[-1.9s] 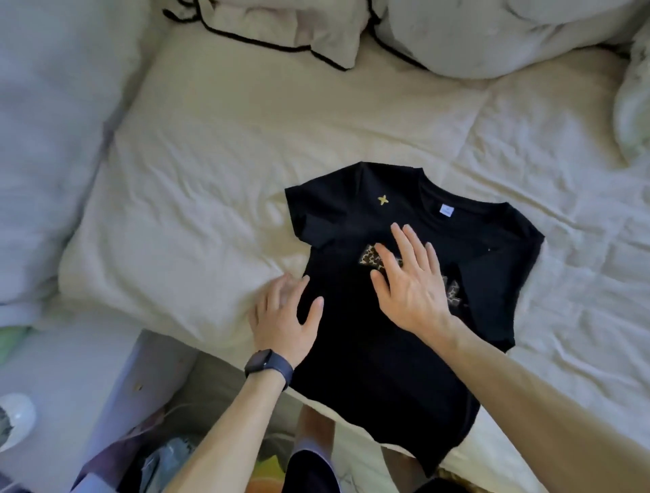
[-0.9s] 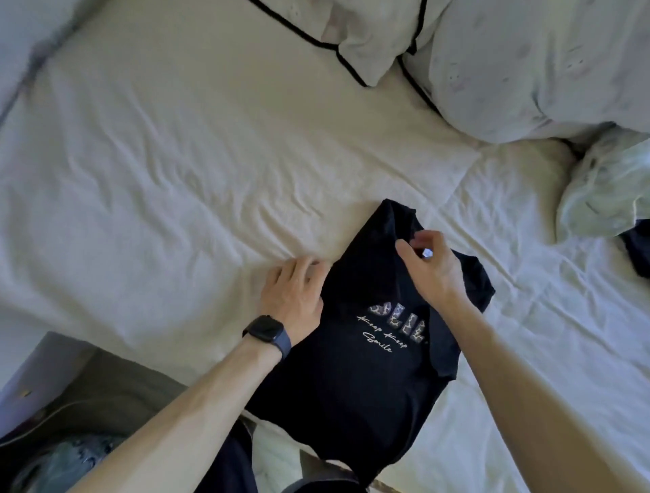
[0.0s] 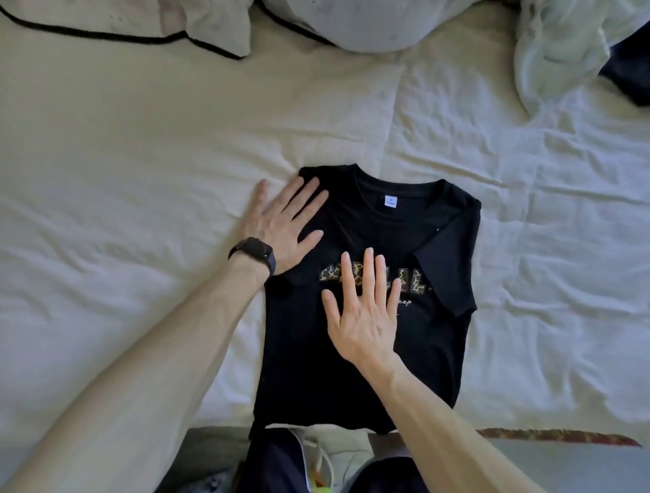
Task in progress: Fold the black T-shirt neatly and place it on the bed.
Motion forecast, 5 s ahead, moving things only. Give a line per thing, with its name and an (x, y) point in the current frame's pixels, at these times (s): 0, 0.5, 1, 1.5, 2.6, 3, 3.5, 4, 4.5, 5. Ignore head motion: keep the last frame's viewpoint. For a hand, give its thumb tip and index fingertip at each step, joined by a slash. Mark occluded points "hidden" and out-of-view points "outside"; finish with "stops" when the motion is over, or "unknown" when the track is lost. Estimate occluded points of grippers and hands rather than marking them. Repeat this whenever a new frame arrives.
black printed T-shirt: (368, 300) (368, 300) (374, 309) (385, 345) (379, 300) (378, 285) (382, 284) (384, 288) (378, 280) (378, 280)
left hand: (316, 230)/(321, 191) (299, 362)/(292, 320) (267, 422)/(262, 427) (236, 466)/(229, 454) (278, 237)/(276, 241) (279, 202)/(274, 216) (296, 249)/(273, 247) (269, 319)/(256, 311) (367, 313)/(370, 276) (370, 261)/(371, 226)
right hand: (327, 291)/(349, 255) (386, 388)/(402, 352) (431, 421)/(431, 425) (482, 478)/(475, 487) (499, 273)/(493, 279) (500, 238)/(496, 243) (466, 288)/(478, 288) (476, 348)/(472, 350) (383, 310)/(387, 277) (391, 271)/(397, 239)

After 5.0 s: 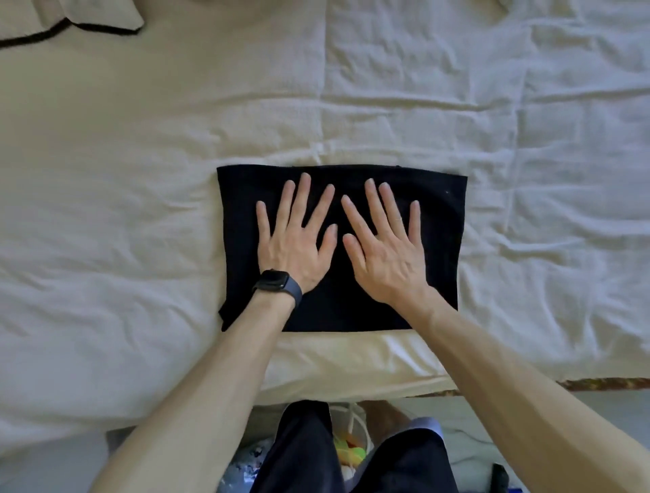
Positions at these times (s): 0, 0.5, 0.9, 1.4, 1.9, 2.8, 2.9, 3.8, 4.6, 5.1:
black printed T-shirt: (342, 248) (342, 248) (342, 248) (351, 246) (360, 253) (287, 259) (284, 255) (255, 268) (303, 298) (315, 323)
left hand: (330, 228)/(325, 189) (377, 276)/(365, 233) (453, 312)/(436, 270) (435, 313)/(449, 285) (456, 312)/(449, 306) (239, 326)/(235, 318) (229, 321)/(227, 318) (226, 317)/(230, 331) (270, 355)/(261, 356) (374, 261)/(348, 211)
right hand: (353, 235)/(354, 198) (424, 240)/(441, 194) (502, 281)/(503, 243) (506, 283)/(506, 243) (460, 216)/(460, 231) (268, 195)/(273, 183) (253, 196)/(263, 181) (185, 231)/(190, 205) (345, 342)/(351, 343) (364, 354)/(362, 361)

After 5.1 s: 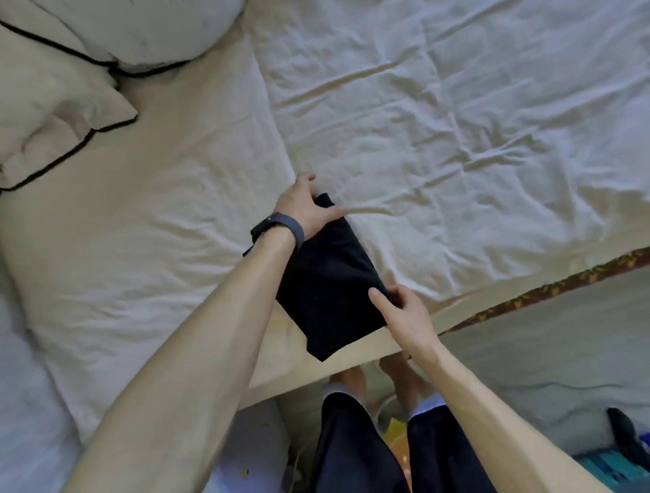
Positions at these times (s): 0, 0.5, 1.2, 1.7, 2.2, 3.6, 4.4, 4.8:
black printed T-shirt: (325, 280) (325, 276) (436, 259) hidden hidden outside outside outside
left hand: (347, 207)/(317, 180) (338, 206)/(324, 194) (381, 221)/(382, 197) unknown
right hand: (370, 289)/(374, 298) (372, 304)/(380, 306) (544, 301)/(557, 281) unknown

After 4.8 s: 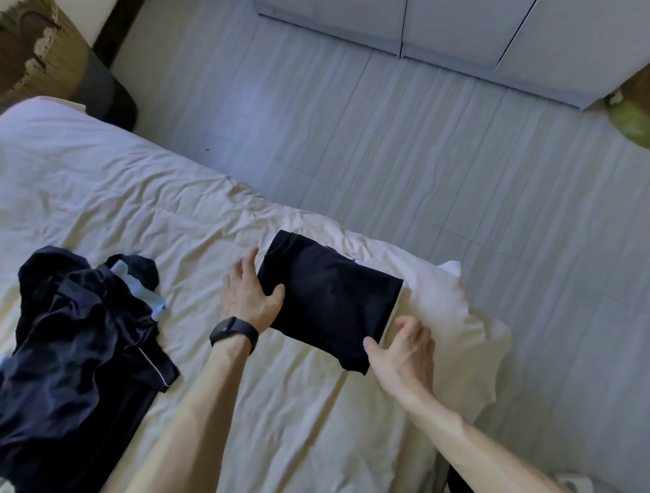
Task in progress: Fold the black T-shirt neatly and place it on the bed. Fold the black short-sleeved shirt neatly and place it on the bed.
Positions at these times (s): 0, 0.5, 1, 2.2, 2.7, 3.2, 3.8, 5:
black short-sleeved button shirt with paw prints: (71, 333) (71, 333) (71, 333) (71, 333) (71, 333) (71, 333) (76, 420) outside
left hand: (280, 285)/(256, 253) (323, 289)/(318, 257) (318, 293)/(308, 259) outside/(215, 485) (182, 478)/(163, 458) (118, 381)/(90, 373) outside outside
right hand: (367, 338)/(392, 325) (324, 326)/(335, 280) (320, 328)/(337, 283) outside/(257, 465) (194, 416)/(184, 388) (219, 357)/(204, 335) (186, 390)/(197, 353) unknown

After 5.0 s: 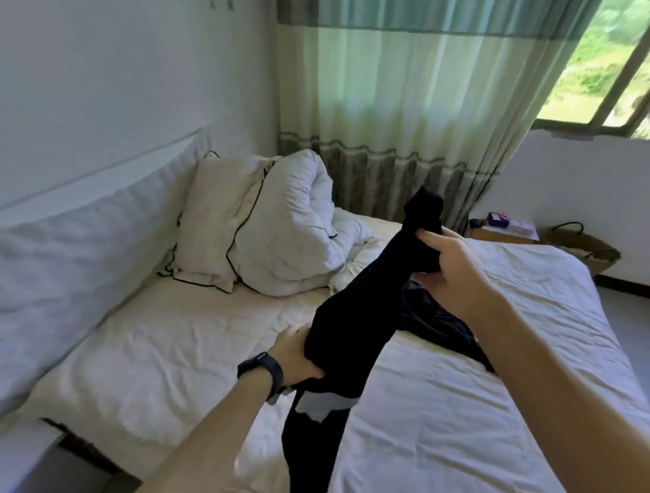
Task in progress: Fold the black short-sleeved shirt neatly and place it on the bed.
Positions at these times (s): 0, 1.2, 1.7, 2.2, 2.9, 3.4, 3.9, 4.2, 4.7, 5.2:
black short-sleeved button shirt with paw prints: (353, 330) (316, 203) (336, 213) (322, 214) (337, 249) (288, 319) (307, 356) (301, 356) (298, 320) (300, 319)
left hand: (325, 369)/(323, 345) (287, 117)/(280, 96) (277, 178)/(274, 179) (269, 110)/(266, 108) (297, 118)/(291, 119) (271, 250)/(268, 230) (289, 301)/(285, 293) (286, 270)/(287, 270) (283, 230)/(273, 238) (274, 254)/(267, 229)
right hand: (412, 234)/(405, 228) (305, 82)/(301, 83) (392, 75)/(382, 67) (415, 140)/(413, 135) (329, 264)/(365, 242) (320, 291)/(316, 284) (317, 306)/(317, 300) (330, 335)/(325, 329) (350, 275)/(356, 275) (344, 231)/(337, 237)

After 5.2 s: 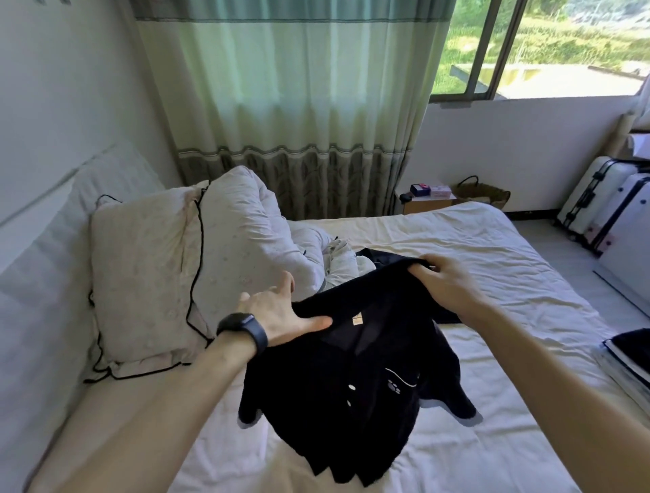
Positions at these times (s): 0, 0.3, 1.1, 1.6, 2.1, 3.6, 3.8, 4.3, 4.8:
black short-sleeved button shirt with paw prints: (350, 371) (347, 387) (370, 362) (357, 389) (355, 403) (336, 401) (327, 408) (290, 385) (310, 416)
left hand: (328, 318)/(288, 285) (347, 333)/(318, 308) (322, 307)/(321, 309) (305, 312)/(309, 316) (323, 377)/(320, 362) (277, 383)/(273, 389) (246, 360)/(250, 362) (215, 324)/(206, 331) (182, 285)/(171, 286)
right hand: (409, 261)/(403, 271) (379, 273)/(377, 281) (408, 263)/(408, 267) (412, 313)/(409, 314) (402, 317)/(405, 313) (388, 296)/(436, 318) (379, 329)/(426, 340) (383, 314)/(407, 342) (440, 273)/(450, 301)

